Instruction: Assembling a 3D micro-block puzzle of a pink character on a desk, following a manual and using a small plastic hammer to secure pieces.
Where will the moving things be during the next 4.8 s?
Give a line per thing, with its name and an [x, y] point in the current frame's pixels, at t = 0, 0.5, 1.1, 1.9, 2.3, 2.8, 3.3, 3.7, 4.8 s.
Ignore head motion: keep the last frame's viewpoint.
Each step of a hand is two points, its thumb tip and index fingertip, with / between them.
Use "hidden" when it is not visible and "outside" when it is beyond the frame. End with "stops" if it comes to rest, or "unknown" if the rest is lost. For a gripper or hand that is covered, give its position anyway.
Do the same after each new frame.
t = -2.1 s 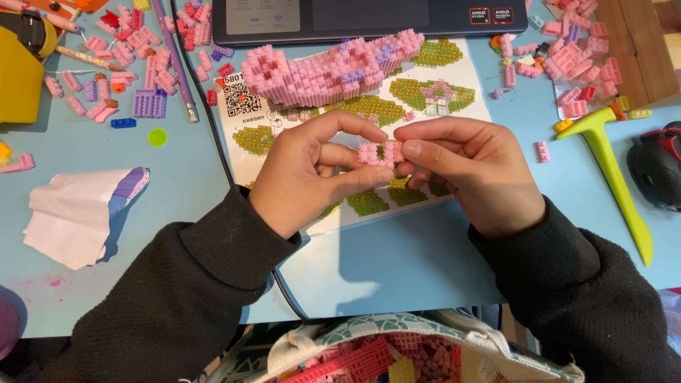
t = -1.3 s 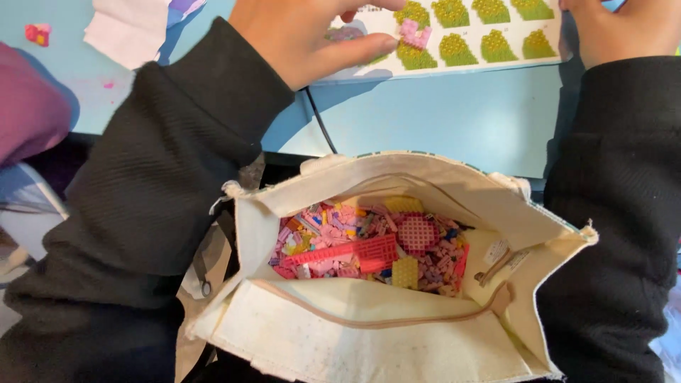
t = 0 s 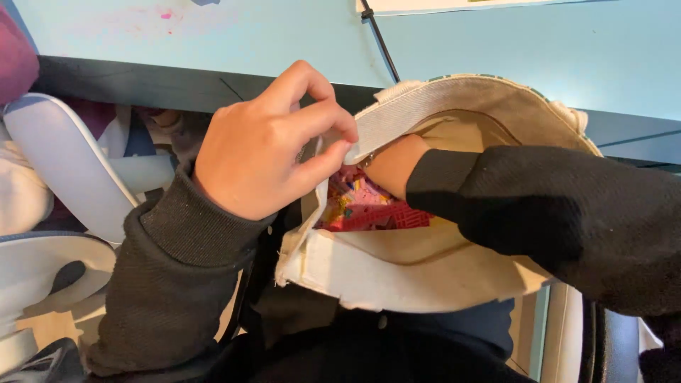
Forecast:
small pink brick: hidden hidden hidden [570, 13] outside outside outside outside hidden
left hand: [342, 127]/[345, 136] [335, 143]/[346, 148] [336, 144]/[352, 149] [460, 34]/outside outside outside outside outside outside
right hand: [434, 125]/[447, 132] [340, 160]/[354, 167] [349, 169]/[350, 177] [584, 1]/outside outside outside outside outside outside

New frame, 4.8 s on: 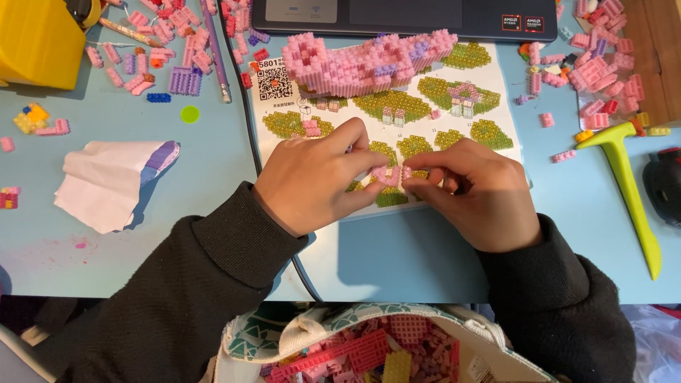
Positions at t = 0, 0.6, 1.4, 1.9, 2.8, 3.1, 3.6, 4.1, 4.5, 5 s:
small pink block ring assembly: [389, 176] [388, 178] [389, 178] [385, 180] [383, 184] [384, 184] [412, 177] [423, 165] [470, 135] [492, 126]
left hand: [383, 184]/[379, 162] [381, 185]/[379, 164] [384, 183]/[381, 168] [382, 184]/[372, 180] [358, 177]/[369, 145] [339, 166]/[343, 138] [335, 155]/[336, 150] [333, 154]/[338, 150] [340, 150]/[330, 148] [340, 149]/[330, 150]
right hand: [411, 185]/[411, 161] [406, 186]/[405, 164] [404, 178]/[407, 170] [401, 174]/[417, 187] [392, 196]/[401, 185] [397, 199]/[403, 185] [416, 194]/[425, 165] [427, 181]/[443, 151] [470, 156]/[493, 121] [489, 146]/[518, 111]

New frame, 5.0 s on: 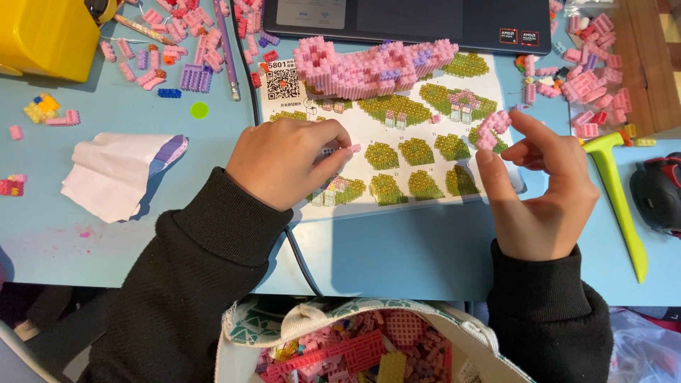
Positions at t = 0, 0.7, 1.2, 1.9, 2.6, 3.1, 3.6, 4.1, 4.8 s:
small pink block ring assembly: [492, 131] [454, 147] [405, 184] [399, 185] [399, 185] [399, 185] [399, 185] [410, 173] [407, 179]
small pink brick: hidden hidden hidden hidden hidden hidden hidden [219, 14] [460, 169]
crumpled white and purple paper: [117, 173] [117, 173] [117, 173] [117, 173] [117, 173] [117, 173] [58, 120] [63, 112] [85, 121]
left hand: [346, 149]/[335, 150] [349, 150]/[338, 152] [362, 169]/[359, 148] [322, 144]/[319, 127] [210, 89]/[199, 66] [180, 40]/[174, 17] [209, 9]/[200, 5] [213, 10]/[206, 6] [445, 173]/[455, 171]
right hand: [488, 150]/[515, 117] [453, 168]/[473, 135] [410, 202]/[413, 165] [414, 201]/[419, 179] [417, 200]/[421, 190] [419, 194]/[419, 191] [430, 178]/[427, 174] [410, 190]/[418, 159] [450, 172]/[470, 137]

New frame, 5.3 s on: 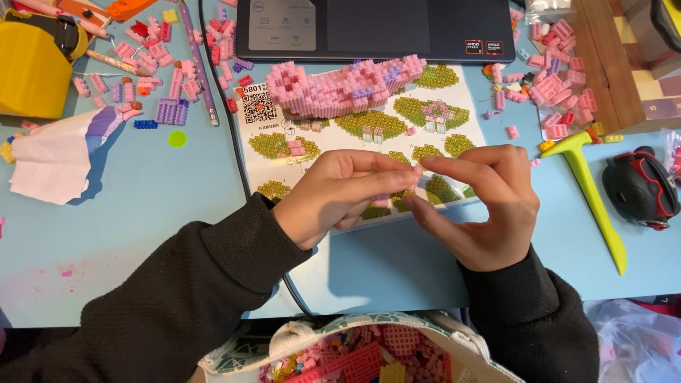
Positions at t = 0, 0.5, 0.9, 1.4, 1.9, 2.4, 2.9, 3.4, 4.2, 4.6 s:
small pink block ring assembly: [381, 200] [381, 200] [380, 192] [381, 193] [381, 193] [374, 195] [380, 197] [385, 177] [401, 164] [403, 164]
left hand: [408, 178]/[419, 183] [407, 185]/[411, 185] [373, 206]/[377, 173] [375, 201]/[379, 178] [376, 206]/[379, 178] [375, 212]/[373, 186] [375, 206]/[374, 190] [379, 198]/[391, 156] [404, 183]/[407, 163] [404, 184]/[404, 166]
right hand: [412, 186]/[431, 160] [408, 192]/[417, 173] [390, 205]/[392, 178] [393, 206]/[392, 179] [394, 202]/[394, 182] [409, 183]/[407, 220] [395, 207]/[394, 187] [399, 191]/[398, 165] [411, 181]/[409, 169] [417, 178]/[414, 169]

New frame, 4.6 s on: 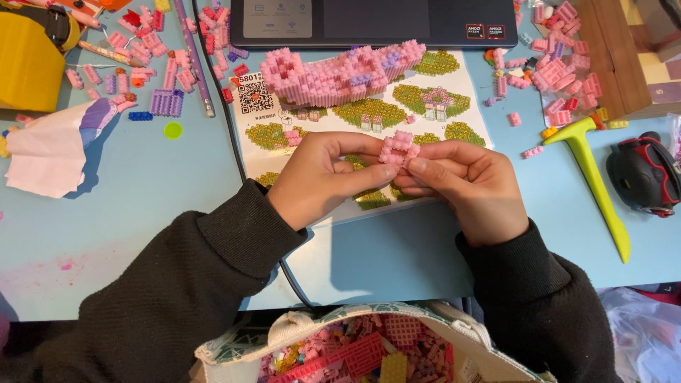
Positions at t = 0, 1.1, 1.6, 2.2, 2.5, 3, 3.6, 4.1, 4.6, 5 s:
left hand: [400, 170]/[401, 152] [395, 176]/[398, 150] [397, 181]/[400, 154] [395, 160]/[397, 154] [394, 160]/[396, 154] [395, 161]/[398, 155] [389, 149]/[393, 140] [392, 161]/[386, 138] [388, 174]/[388, 151] [398, 172]/[396, 154]
right hand: [414, 164]/[412, 156] [414, 167]/[412, 160] [410, 170]/[411, 164] [401, 174]/[403, 165] [399, 174]/[399, 168] [399, 174]/[397, 170] [414, 154]/[400, 159] [415, 157]/[400, 164] [411, 163]/[402, 165] [409, 162]/[404, 164]

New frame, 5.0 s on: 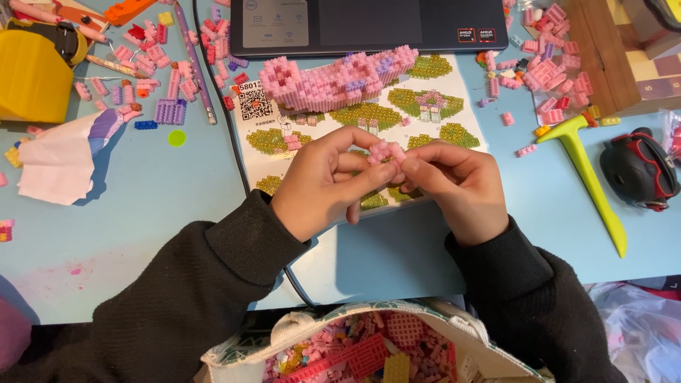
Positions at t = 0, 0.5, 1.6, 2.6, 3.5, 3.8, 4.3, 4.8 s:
small pink block ring assembly: [386, 155] [381, 164] [361, 177] [368, 180] stops
lime green plastic hammer: [589, 176] [589, 176] [580, 187] [553, 231] [474, 182] [422, 182] [442, 192] [483, 174]
left hand: [392, 171]/[390, 154] [388, 160]/[393, 160] [366, 190]/[352, 167] [369, 193]/[362, 166] [371, 194]/[367, 170] [372, 193]/[365, 168] [373, 195]/[366, 165] [365, 192]/[367, 163]
right hand: [404, 162]/[399, 165] [395, 170]/[394, 165] [605, 251]/[616, 251] [608, 286]/[567, 262] [512, 233]/[502, 208] [491, 222]/[484, 196] [499, 233]/[489, 210] [521, 212]/[526, 203]

